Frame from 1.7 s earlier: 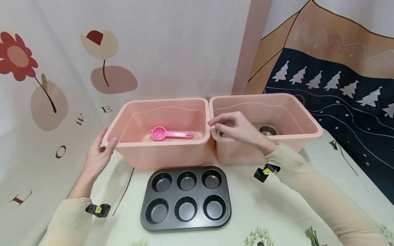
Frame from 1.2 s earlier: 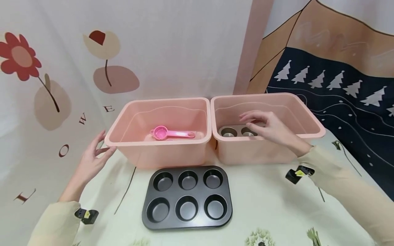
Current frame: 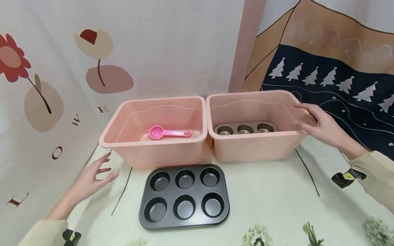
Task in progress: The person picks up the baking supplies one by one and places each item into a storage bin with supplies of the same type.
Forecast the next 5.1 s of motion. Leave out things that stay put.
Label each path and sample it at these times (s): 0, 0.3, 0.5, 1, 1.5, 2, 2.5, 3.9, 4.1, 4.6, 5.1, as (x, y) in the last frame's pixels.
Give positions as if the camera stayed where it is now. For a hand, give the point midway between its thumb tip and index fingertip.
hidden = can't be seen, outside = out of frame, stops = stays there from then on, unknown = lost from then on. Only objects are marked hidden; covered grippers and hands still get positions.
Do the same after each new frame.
black six-cup muffin pan: (185, 195) (185, 195) (185, 195) (185, 195) (185, 195) (186, 194) (189, 193) (211, 201) (217, 197) (224, 195) (232, 192)
left hand: (107, 163) (111, 169) (117, 172) (135, 179) (142, 190) (141, 190) (145, 185) (173, 177) (176, 175) (181, 175) (188, 169)
right hand: (289, 114) (297, 112) (298, 112) (299, 114) stops

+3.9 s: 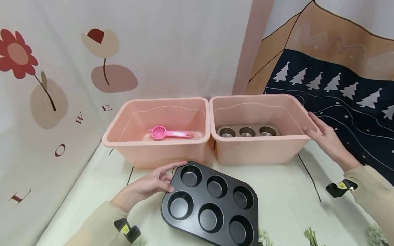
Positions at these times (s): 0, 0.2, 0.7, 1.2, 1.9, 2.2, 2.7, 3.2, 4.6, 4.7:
black six-cup muffin pan: (213, 203) (218, 200) (226, 198) (234, 194) (249, 195) (259, 191) (258, 184) (257, 145) (242, 116) (243, 115)
left hand: (175, 178) (179, 176) (183, 176) (191, 170) (201, 164) (207, 159) (207, 154) (199, 124) (191, 104) (192, 102)

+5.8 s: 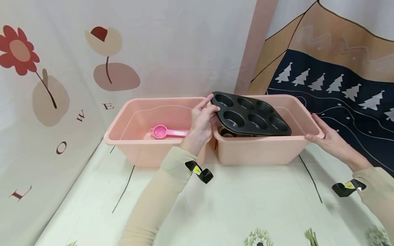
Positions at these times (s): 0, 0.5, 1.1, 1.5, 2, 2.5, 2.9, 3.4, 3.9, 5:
black six-cup muffin pan: (251, 115) (251, 116) (247, 120) (244, 121) (246, 123) (251, 126) (253, 133) stops
left hand: (211, 101) (215, 100) (220, 101) (223, 103) (225, 106) (231, 108) (238, 113) (237, 114) (220, 108) (168, 115)
right hand: (305, 123) (306, 124) (306, 124) (306, 124) (306, 124) (305, 124) (306, 124) (306, 124) (308, 123) (327, 125)

